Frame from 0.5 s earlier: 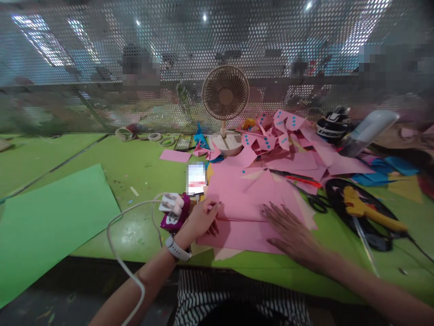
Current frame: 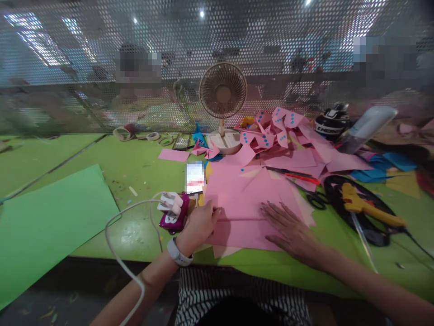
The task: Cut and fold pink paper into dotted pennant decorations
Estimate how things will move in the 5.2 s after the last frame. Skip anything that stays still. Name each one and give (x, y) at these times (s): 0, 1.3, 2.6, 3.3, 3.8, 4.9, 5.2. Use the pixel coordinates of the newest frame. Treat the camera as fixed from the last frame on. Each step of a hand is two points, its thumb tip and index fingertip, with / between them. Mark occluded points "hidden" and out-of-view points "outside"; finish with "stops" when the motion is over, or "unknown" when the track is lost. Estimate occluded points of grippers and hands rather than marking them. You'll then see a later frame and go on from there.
folded pink paper sheet: (248, 205) (264, 196) stops
left hand: (220, 209)/(218, 214) (260, 249)/(257, 211) (260, 249)/(255, 209) (255, 246)/(257, 212) (248, 259)/(246, 213) (250, 214)/(239, 219) (252, 215)/(240, 219)

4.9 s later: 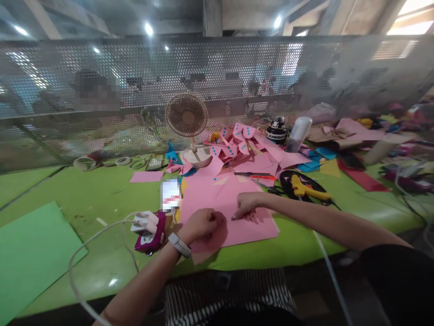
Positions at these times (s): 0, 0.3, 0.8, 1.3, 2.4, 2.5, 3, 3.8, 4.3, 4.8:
red utility knife: (262, 177) (262, 177) (262, 177) (262, 177) (252, 174) (252, 173) (264, 173) (269, 201) (267, 207) (265, 208)
left hand: (223, 219)/(216, 226) (225, 218)/(217, 225) (240, 218)/(226, 229) (226, 221)/(210, 234) (236, 237)/(237, 209) (234, 234)/(235, 207) (230, 231)/(234, 203) (232, 234)/(235, 206) (233, 234)/(235, 206) unknown
right hand: (233, 222)/(246, 219) (259, 213)/(272, 210) (239, 216)/(253, 214) (240, 217)/(254, 215) (252, 177)/(252, 172) (252, 177)/(252, 173) (265, 175)/(263, 172) (270, 205)/(264, 200) (270, 211)/(262, 203) (269, 212)/(260, 205)

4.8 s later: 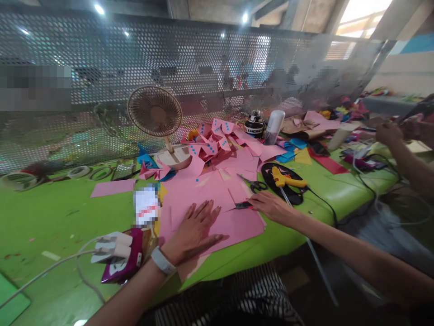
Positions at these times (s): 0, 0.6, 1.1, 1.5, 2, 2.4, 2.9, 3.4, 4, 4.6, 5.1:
red utility knife: (251, 206) (249, 210) (249, 203) (248, 205) (248, 208) (242, 210) (239, 214) (236, 215) (232, 215) (229, 221) (229, 220)
right hand: (255, 209)/(246, 203) (253, 213)/(245, 208) (253, 206)/(244, 200) (252, 208)/(244, 203) (253, 211)/(245, 205) (248, 214)/(241, 208) (245, 216)/(238, 211) (242, 217)/(235, 212) (237, 218)/(231, 213) (236, 222)/(229, 217) (237, 222)/(230, 217)

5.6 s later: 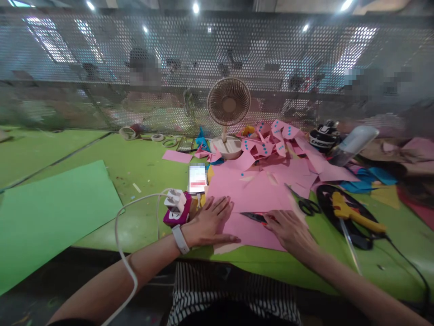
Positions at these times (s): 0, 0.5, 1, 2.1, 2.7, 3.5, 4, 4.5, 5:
folded pink paper sheet: (244, 197) (244, 197) (244, 197) (242, 200) (237, 197) (245, 192) (253, 195) (258, 224) (255, 223)
red utility knife: (265, 218) (261, 221) (260, 220) (267, 222) (271, 200) (280, 205) (289, 207) (285, 208) (271, 200)
right hand: (268, 224)/(264, 217) (264, 225)/(259, 217) (263, 226)/(258, 217) (270, 227)/(265, 219) (272, 202)/(268, 197) (282, 207)/(276, 203) (292, 209)/(287, 207) (286, 210)/(281, 206) (268, 202)/(262, 199)

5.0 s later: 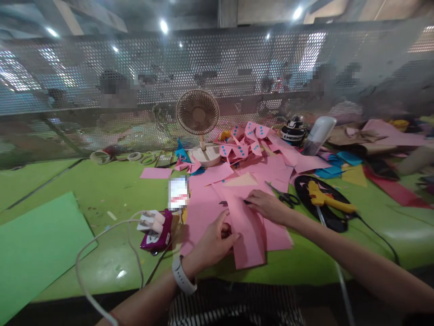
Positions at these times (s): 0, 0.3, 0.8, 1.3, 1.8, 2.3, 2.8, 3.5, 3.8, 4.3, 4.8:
folded pink paper sheet: (245, 228) (249, 211) (257, 207) (254, 207) (242, 203) (243, 202) (247, 202) (246, 195) stops
red utility knife: (252, 203) (284, 198) (279, 204) (274, 208) (272, 204) (292, 217) (298, 234) (290, 231) (286, 228) (283, 223) (282, 218)
left hand: (239, 233)/(233, 210) (243, 215)/(238, 197) (246, 206)/(244, 194) (231, 196)/(237, 198) (219, 205)/(221, 208) (249, 221)/(246, 201) (251, 228)/(251, 201) (240, 214)/(254, 206) (244, 209)/(250, 204) (243, 211)/(250, 205) (236, 213)/(250, 208)
right hand: (250, 206)/(244, 204) (282, 201)/(279, 203) (274, 209)/(275, 197) (272, 214)/(272, 210) (271, 209)/(271, 208) (293, 227)/(285, 209) (304, 241)/(287, 226) (291, 239)/(279, 224) (288, 235)/(277, 222) (287, 227)/(276, 216) (286, 221)/(278, 212)

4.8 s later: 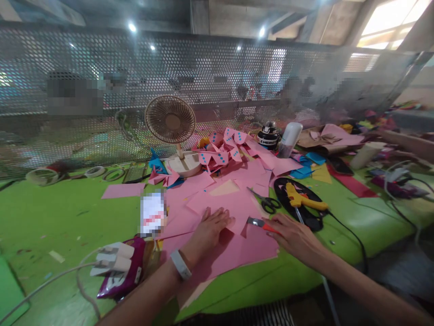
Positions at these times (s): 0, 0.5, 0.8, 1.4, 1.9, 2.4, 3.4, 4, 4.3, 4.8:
folded pink paper sheet: (229, 208) (230, 209) (229, 209) (228, 211) hidden hidden (228, 215) (211, 214) (209, 210) (211, 214)
red utility knife: (267, 227) (264, 222) (264, 223) (264, 224) (265, 223) (263, 221) (252, 185) (252, 190) stops
left hand: (221, 228)/(235, 221) (217, 230)/(234, 220) (219, 231)/(235, 219) (242, 253)/(240, 217) unknown
right hand: (272, 231)/(263, 222) (269, 226)/(261, 217) (271, 229)/(262, 220) (267, 230)/(260, 220) (271, 230)/(263, 219) (271, 228)/(261, 218) (254, 186)/(252, 184) (231, 209)/(225, 207) (234, 202)/(232, 202) (259, 171)/(261, 172)

